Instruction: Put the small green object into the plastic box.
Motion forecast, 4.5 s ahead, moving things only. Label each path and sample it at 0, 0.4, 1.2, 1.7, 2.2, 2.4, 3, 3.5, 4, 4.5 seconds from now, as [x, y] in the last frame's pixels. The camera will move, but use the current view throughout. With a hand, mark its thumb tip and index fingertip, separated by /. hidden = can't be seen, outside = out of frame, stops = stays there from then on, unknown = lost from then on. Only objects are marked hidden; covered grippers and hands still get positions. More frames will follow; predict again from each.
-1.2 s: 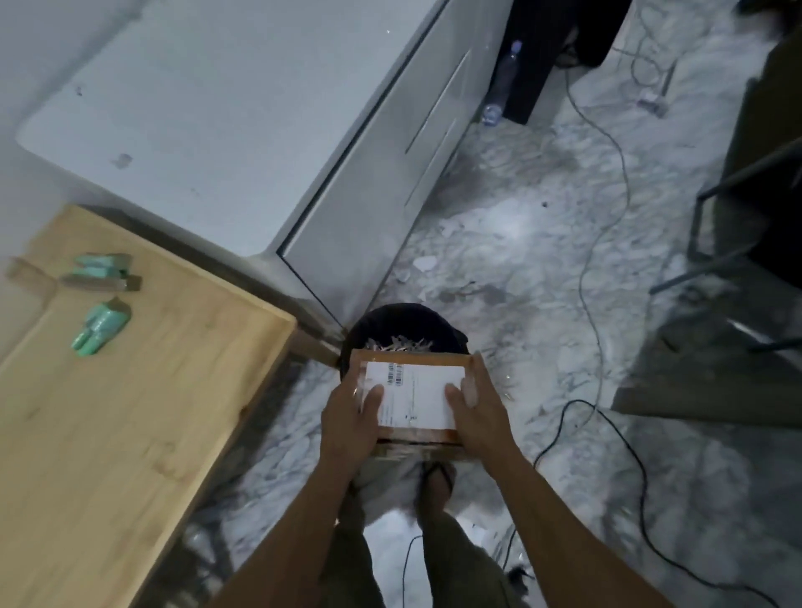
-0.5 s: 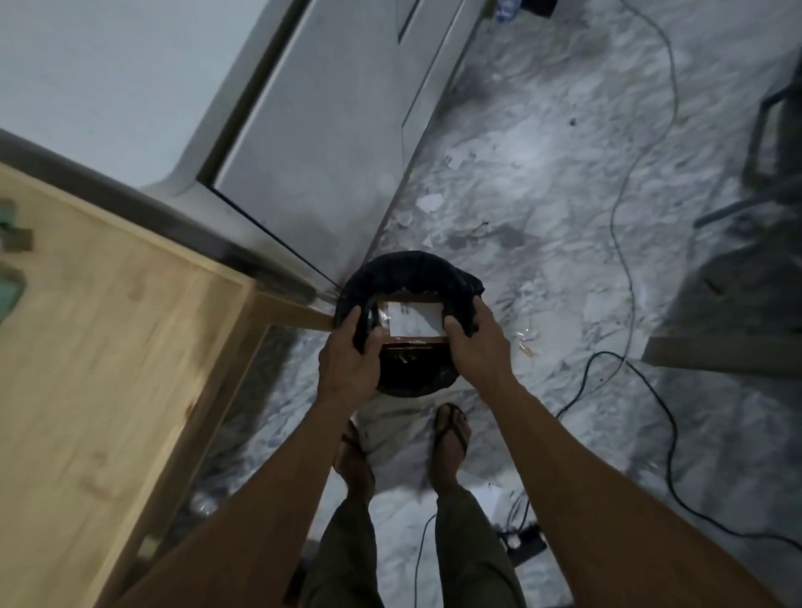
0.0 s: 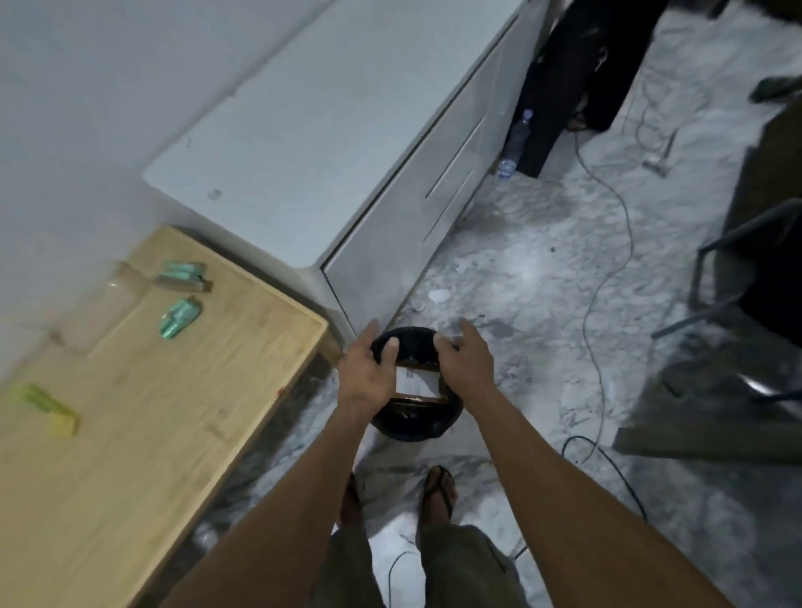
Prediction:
bunch of small green tubes: [182, 296] [182, 296] [182, 296] [182, 296] [179, 313] [180, 315] [179, 314] [68, 308] [90, 320] [92, 319]
left hand: [393, 339]/[376, 322] [317, 344]/[294, 327] [101, 387]/[100, 390] [117, 369]/[108, 370] [127, 374]/[104, 371] [126, 374]/[105, 371] [131, 378]/[104, 374] stops
right hand: [440, 331]/[461, 316] [373, 326]/[389, 299] [142, 320]/[162, 285] [152, 330]/[144, 284] [155, 336]/[145, 304] [155, 331]/[145, 300] [149, 329]/[146, 299] [44, 328]/[30, 306] [77, 338]/[61, 326] [61, 327]/[55, 313]

